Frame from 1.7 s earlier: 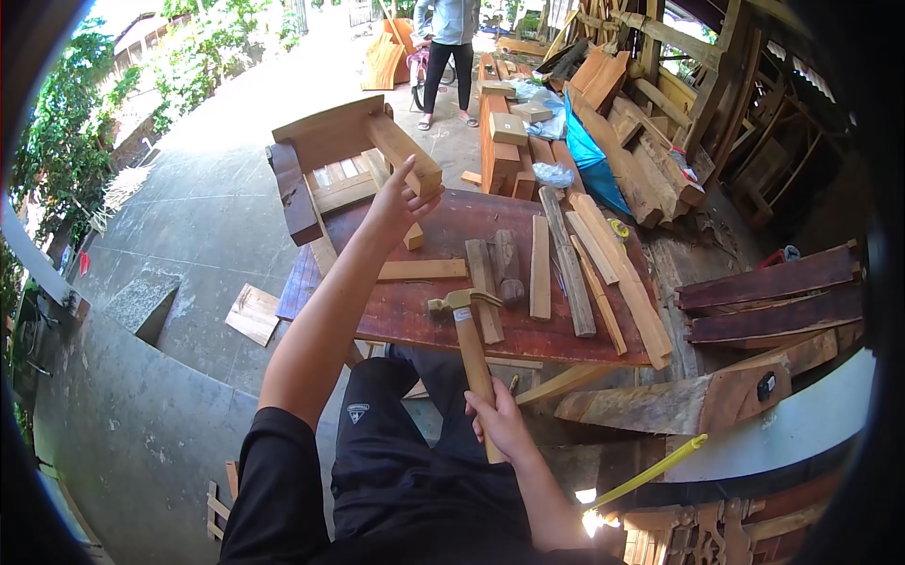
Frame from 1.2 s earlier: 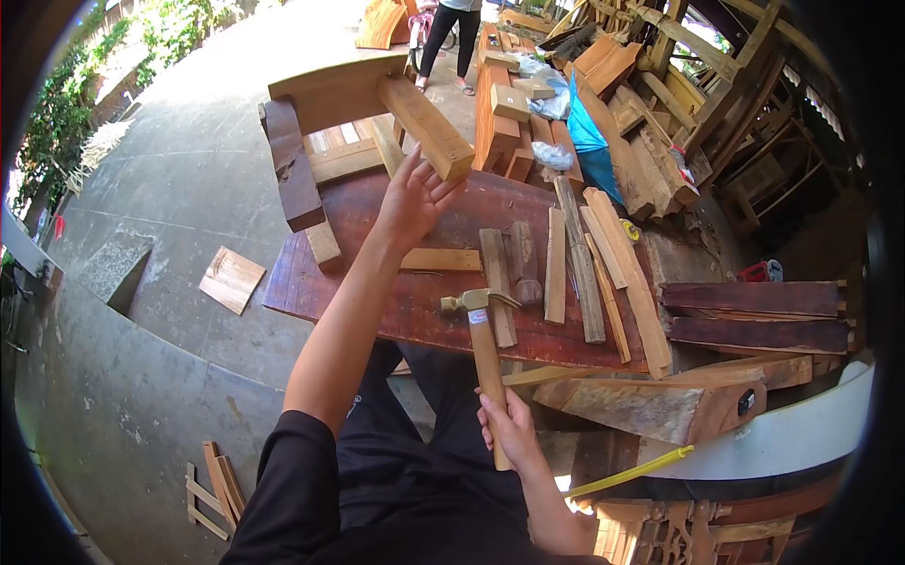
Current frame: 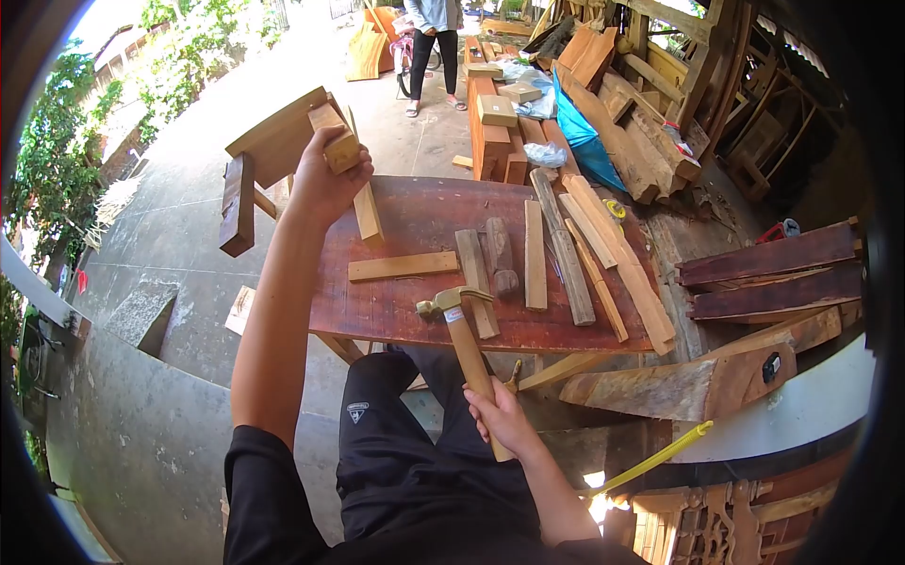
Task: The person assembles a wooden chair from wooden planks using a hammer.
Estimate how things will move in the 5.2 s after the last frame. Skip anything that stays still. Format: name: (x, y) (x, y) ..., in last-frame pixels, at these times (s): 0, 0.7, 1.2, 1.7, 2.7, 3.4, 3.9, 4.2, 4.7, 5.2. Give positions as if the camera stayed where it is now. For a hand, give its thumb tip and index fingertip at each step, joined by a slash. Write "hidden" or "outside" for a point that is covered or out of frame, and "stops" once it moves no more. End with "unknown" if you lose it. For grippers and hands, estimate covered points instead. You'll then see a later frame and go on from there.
small wooden chair: (294, 153) (286, 176) (297, 186) (306, 182) (308, 191) (267, 209) (278, 204) (283, 203) (288, 196) (295, 195)
left hand: (339, 127)/(350, 139) (317, 162)/(336, 179) (275, 187)/(309, 201) (289, 182)/(318, 199) (338, 217)/(359, 231) (331, 225)/(349, 233) (358, 249)/(373, 251) (373, 251)/(382, 251) (389, 260)/(397, 252) (397, 270)/(402, 259)

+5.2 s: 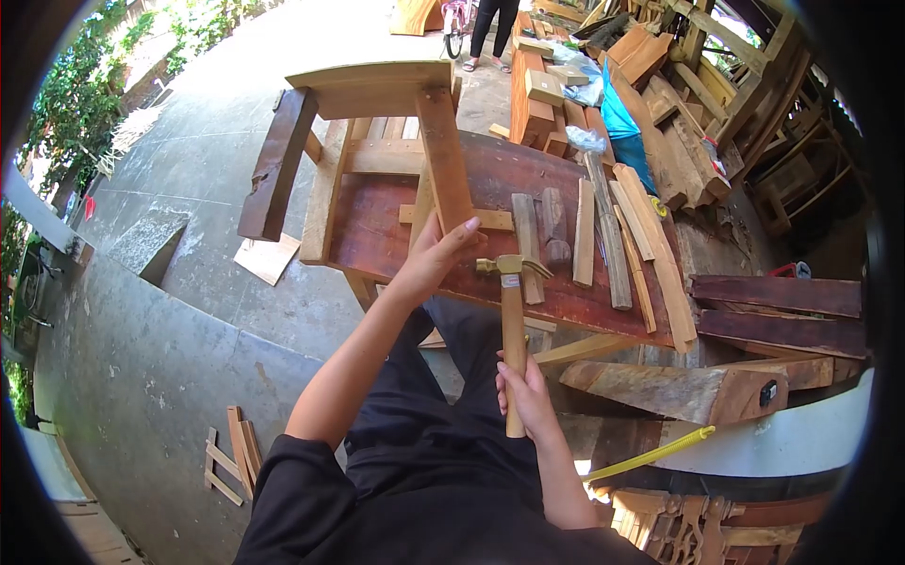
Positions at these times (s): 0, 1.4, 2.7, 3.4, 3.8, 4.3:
small wooden chair: (371, 121) (348, 128) (338, 113) (353, 115) (374, 119) (374, 127)
claw hammer with wooden handle: (513, 328) (576, 217) (556, 209) (556, 211) stops
left hand: (470, 219)/(471, 209) (461, 209)/(460, 215) (432, 195)/(406, 170) (447, 210)/(407, 153) (422, 219)/(396, 153) (413, 218)/(391, 154)
right hand: (501, 364)/(500, 356) (580, 242)/(595, 230) (558, 233)/(573, 210) (559, 240)/(581, 218) (559, 242)/(575, 241) (558, 245)/(575, 243)

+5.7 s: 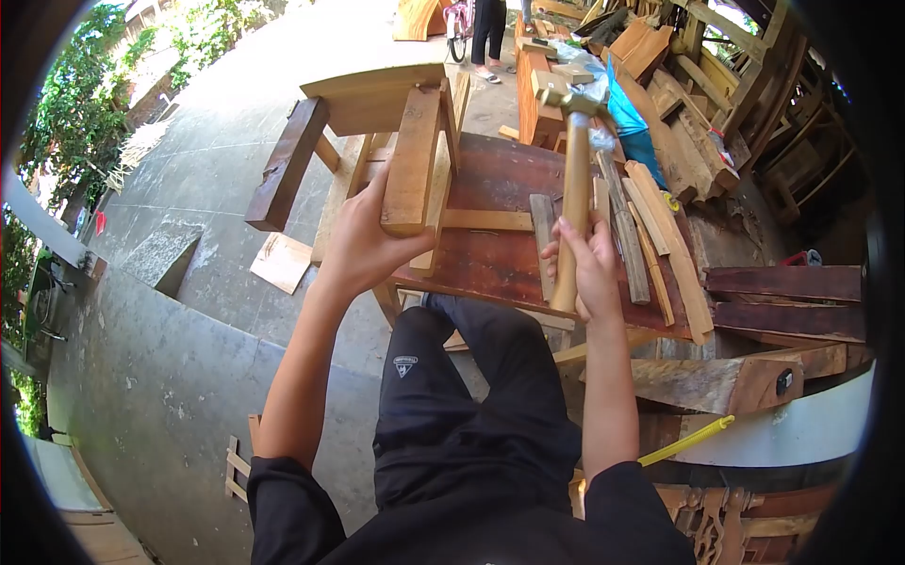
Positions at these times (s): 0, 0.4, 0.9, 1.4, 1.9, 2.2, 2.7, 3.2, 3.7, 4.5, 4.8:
small wooden chair: (375, 133) (376, 134) (366, 124) (362, 126) (356, 133) (352, 132) (351, 139) (363, 142) (368, 130) (360, 136) (354, 132)
claw hammer with wooden handle: (575, 186) (512, 197) (566, 198) (474, 199) (532, 194) (459, 203) (496, 228) (524, 246) (531, 248) (569, 233) (569, 233)
left hand: (433, 234)/(403, 159) (426, 232)/(399, 160) (411, 232)/(386, 159) (405, 229)/(377, 158) (399, 232)/(375, 161) (384, 236)/(361, 167) (380, 247)/(357, 177) (396, 252)/(365, 185) (350, 269)/(338, 214) (281, 174)/(278, 184) (280, 179)/(283, 186)
right hand: (568, 218)/(572, 207) (496, 217)/(512, 195) (540, 208)/(562, 185) (457, 230)/(484, 191) (492, 213)/(529, 186) (438, 231)/(467, 193) (483, 259)/(507, 223) (513, 269)/(535, 240) (517, 268)/(538, 249) (422, 199)/(450, 178) (372, 179)/(386, 173)

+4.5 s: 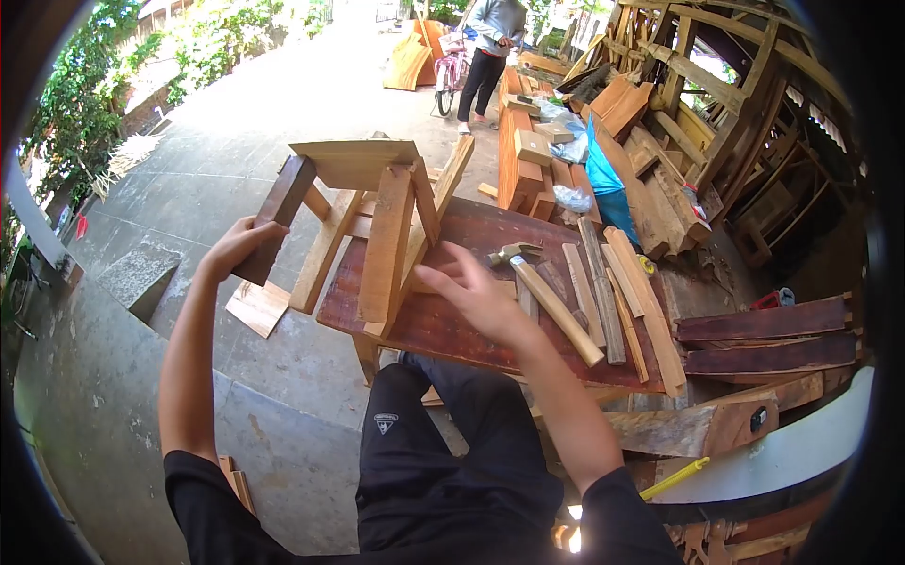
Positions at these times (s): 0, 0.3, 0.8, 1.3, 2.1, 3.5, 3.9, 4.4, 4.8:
small wooden chair: (361, 198) (357, 195) (352, 215) (363, 187) (442, 144) (419, 199) stops
left hand: (282, 228)/(276, 237) (281, 233)/(281, 240) (278, 283)/(270, 283) (281, 308)/(269, 290) (380, 235)/(364, 220) (369, 294)/(358, 285) stops
right hand: (427, 275)/(449, 251) (380, 250)/(388, 242) (383, 284)/(407, 269) (411, 320)/(446, 285) (480, 247)/(504, 222) (458, 317)/(485, 286) (462, 323)/(490, 294) (464, 328)/(490, 299) (470, 337)/(499, 304)

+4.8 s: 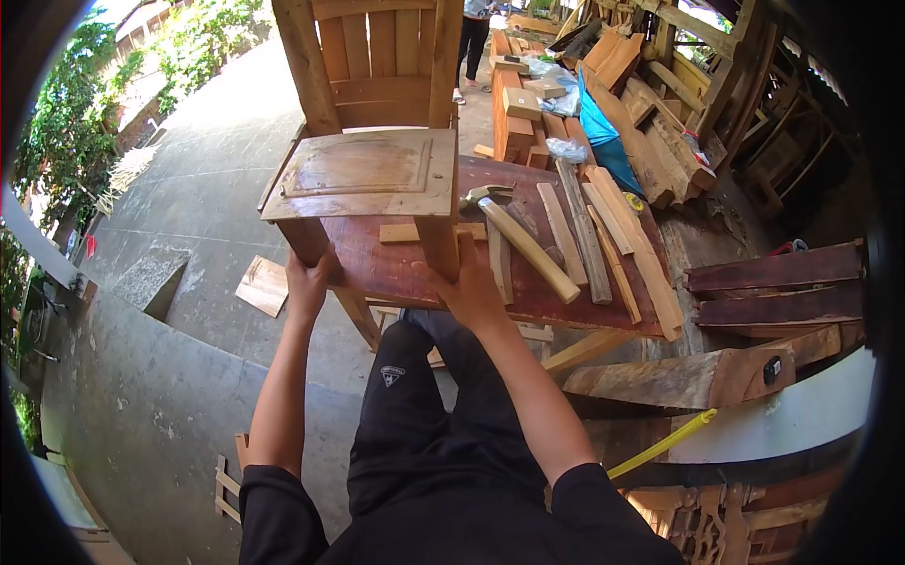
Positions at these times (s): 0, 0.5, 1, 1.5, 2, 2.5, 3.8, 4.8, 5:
small wooden chair: (368, 150) (368, 150) (367, 164) (361, 166) (370, 166) (370, 160) (382, 146) stops
left hand: (329, 247)/(319, 238) (329, 248)/(315, 237) (329, 248)/(314, 234) (326, 249)/(311, 232) (331, 250)/(319, 237) (332, 246)/(324, 240) outside outside outside
right hand: (417, 270)/(452, 239) (418, 275)/(454, 252) (423, 277)/(454, 272) (415, 281)/(451, 277) (412, 277)/(435, 277) (417, 273)/(437, 260) (445, 253)/(458, 245) (438, 244)/(464, 219) (438, 246)/(465, 221)

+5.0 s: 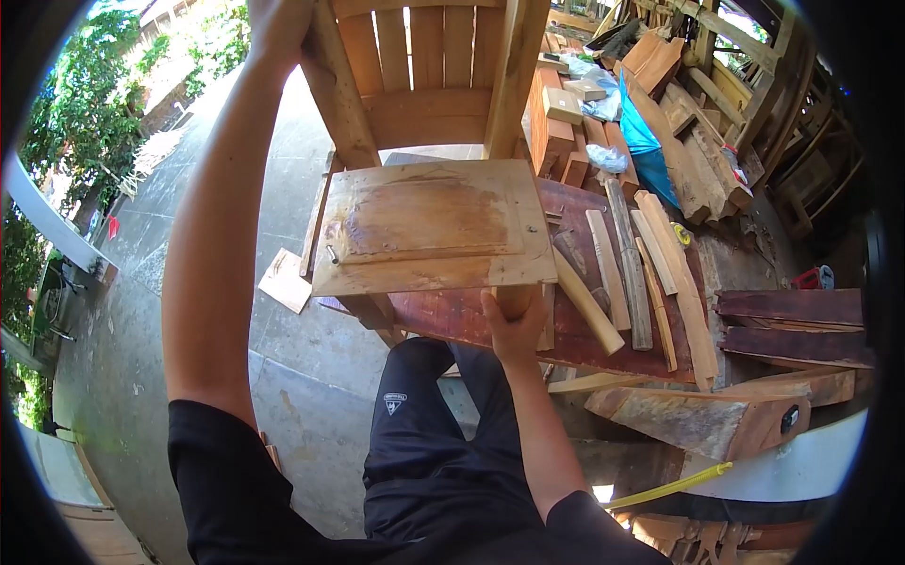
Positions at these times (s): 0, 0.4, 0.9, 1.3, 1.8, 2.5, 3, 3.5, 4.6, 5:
small wooden chair: (430, 186) (435, 186) (433, 185) (434, 186) (438, 181) (438, 180) (438, 179) (436, 182) (430, 207) (433, 208)
right hand: (482, 293)/(513, 264) (481, 296)/(509, 276) (481, 295)/(508, 276) (480, 298)/(508, 276) (482, 298)/(510, 278) (488, 306)/(515, 288) (487, 308)/(514, 287) (482, 321)/(514, 289) (471, 298)/(498, 286) (475, 311)/(507, 293)

